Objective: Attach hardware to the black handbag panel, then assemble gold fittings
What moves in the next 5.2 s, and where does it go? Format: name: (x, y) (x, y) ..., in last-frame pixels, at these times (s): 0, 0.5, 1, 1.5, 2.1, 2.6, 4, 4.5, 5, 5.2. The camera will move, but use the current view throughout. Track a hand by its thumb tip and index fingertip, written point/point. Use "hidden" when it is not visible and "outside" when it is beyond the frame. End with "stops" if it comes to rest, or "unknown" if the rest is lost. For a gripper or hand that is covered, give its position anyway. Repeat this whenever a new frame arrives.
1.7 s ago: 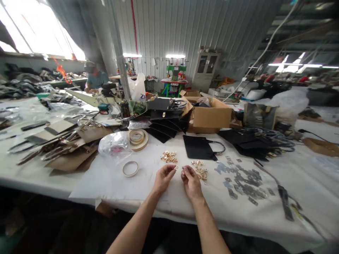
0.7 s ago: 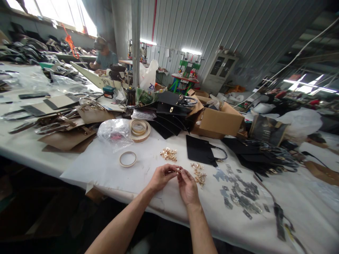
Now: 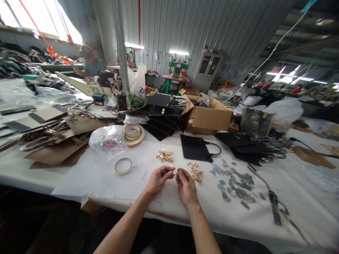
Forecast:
thin tape roll: (123, 166) (123, 166) (123, 166) (123, 166) (123, 166) (123, 166) hidden (133, 166) (127, 169) (126, 169)
right hand: (180, 172)/(180, 169) (176, 173)/(175, 170) (178, 173)/(174, 172) (180, 172)/(177, 171) (178, 174)/(175, 176) (185, 176)/(183, 174) unknown

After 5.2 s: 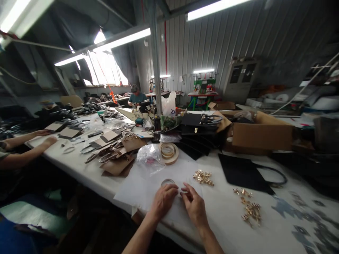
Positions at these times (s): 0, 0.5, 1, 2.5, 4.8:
right hand: (183, 193)/(183, 187) (182, 195)/(180, 189) (184, 196)/(179, 192) (190, 194)/(188, 195) unknown

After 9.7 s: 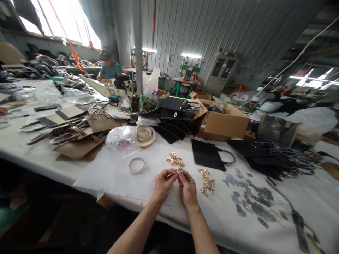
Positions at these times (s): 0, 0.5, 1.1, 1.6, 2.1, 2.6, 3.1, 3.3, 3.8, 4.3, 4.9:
small gold fitting: (177, 172) (179, 172) (178, 174) (179, 173) (179, 175) (180, 173) (178, 175) (181, 174) (181, 173) (181, 175) (194, 182)
right hand: (180, 173)/(180, 171) (185, 172)/(184, 169) (181, 174)/(179, 170) (183, 173)/(179, 169) (180, 173)/(177, 171) (184, 173)/(179, 171) (182, 173)/(178, 173) (186, 172)/(182, 171) (186, 173)/(181, 173) (185, 174)/(181, 174) (196, 186)/(194, 183)

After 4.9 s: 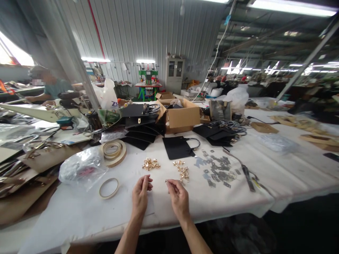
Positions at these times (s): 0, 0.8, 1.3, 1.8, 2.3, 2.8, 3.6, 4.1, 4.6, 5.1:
left hand: (148, 178)/(150, 177) (156, 190)/(157, 184) (115, 200)/(117, 187) (117, 196)/(118, 188) (119, 193)/(122, 188) (121, 191)/(125, 190) (124, 191)/(127, 190) (125, 188)/(124, 176) (162, 171)/(163, 163) (159, 170)/(161, 172)
right hand: (169, 184)/(168, 182) (185, 171)/(186, 165) (154, 191)/(153, 184) (120, 190)/(119, 186) (124, 191)/(122, 193) (126, 189)/(124, 190) (131, 194)/(128, 196) (172, 189)/(172, 192) (169, 196)/(165, 199) (167, 196)/(164, 199)

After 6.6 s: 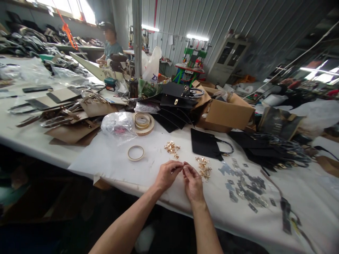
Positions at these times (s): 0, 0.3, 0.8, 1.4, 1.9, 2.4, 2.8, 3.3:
small gold fitting: (183, 166) (183, 165) (181, 167) (182, 166) (184, 167) (184, 168) (190, 167) (195, 167)
right hand: (185, 168)/(185, 166) (186, 168)/(187, 163) (183, 169)/(182, 165) (184, 169)/(183, 164) (188, 168)/(183, 165) (188, 167)/(183, 168) (195, 166)/(191, 166) (199, 169)/(196, 165)

